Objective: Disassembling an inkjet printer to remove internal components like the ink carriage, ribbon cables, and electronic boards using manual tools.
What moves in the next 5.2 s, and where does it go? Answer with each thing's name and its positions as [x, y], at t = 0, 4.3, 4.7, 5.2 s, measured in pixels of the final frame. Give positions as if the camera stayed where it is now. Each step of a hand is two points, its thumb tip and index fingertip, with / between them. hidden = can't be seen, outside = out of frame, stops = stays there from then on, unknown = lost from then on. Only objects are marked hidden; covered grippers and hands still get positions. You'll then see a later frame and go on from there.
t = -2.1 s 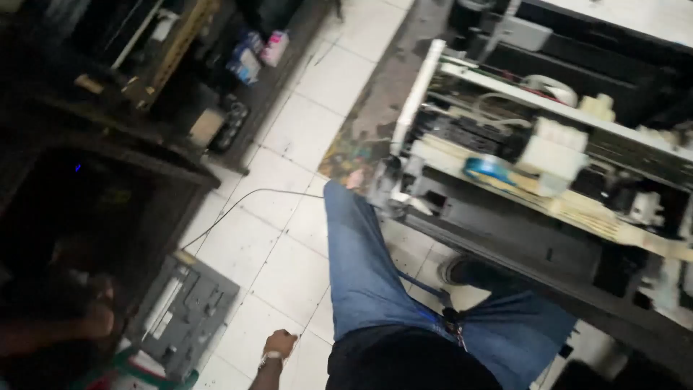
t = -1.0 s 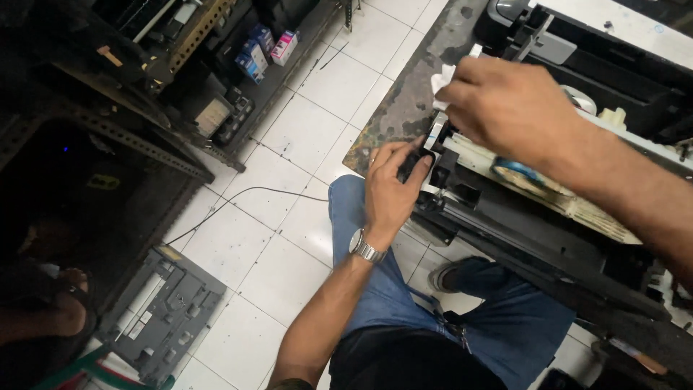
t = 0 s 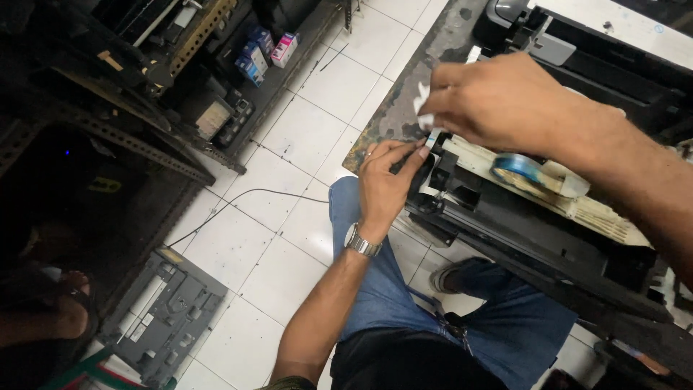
white flat ribbon cable: [433, 138] [450, 102] [452, 102] [449, 114]
left hand: [426, 150]/[425, 147] [508, 53]/[517, 7] [498, 58]/[498, 13] [490, 76]/[491, 11]
right hand: [428, 127]/[423, 110] [671, 326]/outside [545, 276]/[562, 246] [540, 280]/[557, 249]

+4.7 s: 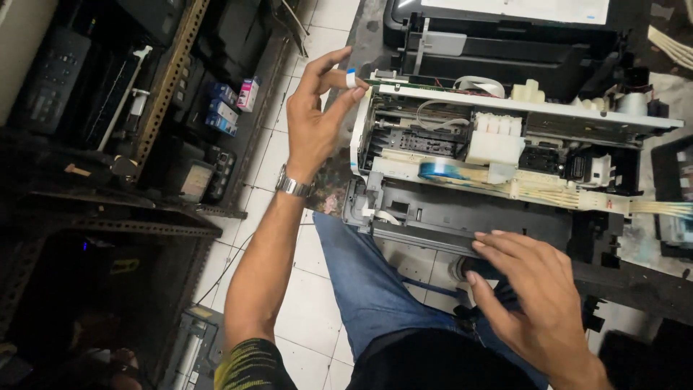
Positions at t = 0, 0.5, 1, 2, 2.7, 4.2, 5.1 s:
white flat ribbon cable: [358, 126] [347, 144] [345, 207] [325, 185] stops
left hand: [362, 88]/[343, 51] [335, 120]/[304, 71] [323, 250]/[312, 241] [275, 202]/[233, 176] [534, 312]/[517, 301] [633, 298]/[619, 276] [627, 292]/[625, 271]
right hand: [469, 279]/[476, 246] [468, 283]/[474, 249] [466, 282]/[471, 247] [540, 292]/[548, 266] outside [608, 347]/[579, 325] [611, 346]/[602, 317]

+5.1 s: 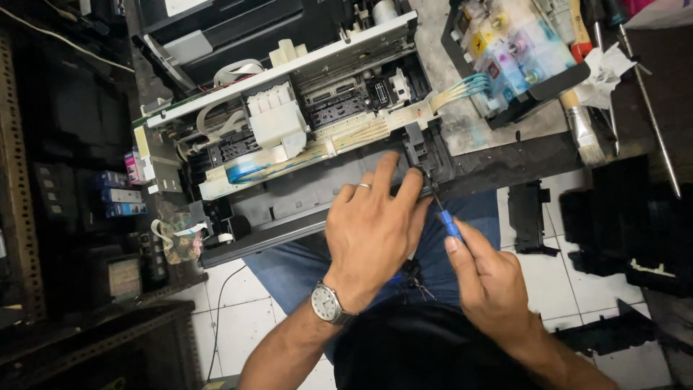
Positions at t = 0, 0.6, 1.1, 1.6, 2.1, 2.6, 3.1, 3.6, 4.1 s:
small blue screwdriver: [446, 219] [450, 212] [459, 203] [447, 213] [455, 212] [453, 210] [444, 216] [443, 199] [450, 208]
left hand: [427, 195]/[411, 179] [433, 192]/[410, 184] [431, 193]/[411, 188] [429, 194]/[410, 182] [428, 197]/[410, 187] [430, 199]/[418, 187] [423, 198]/[418, 183] [414, 199]/[411, 191] [409, 209]/[412, 205]
right hand: [453, 246]/[444, 221] [456, 230]/[450, 200] [471, 214]/[444, 191] [450, 228]/[445, 195] [458, 227]/[444, 194] [456, 225]/[450, 190] [444, 232]/[442, 198] [445, 214]/[444, 194] [451, 222]/[446, 198]

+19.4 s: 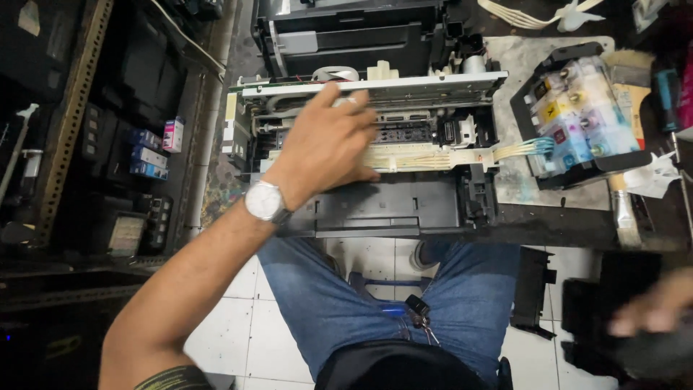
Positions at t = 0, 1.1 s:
left hand: [373, 185]/[359, 145] [363, 82]/[367, 83]

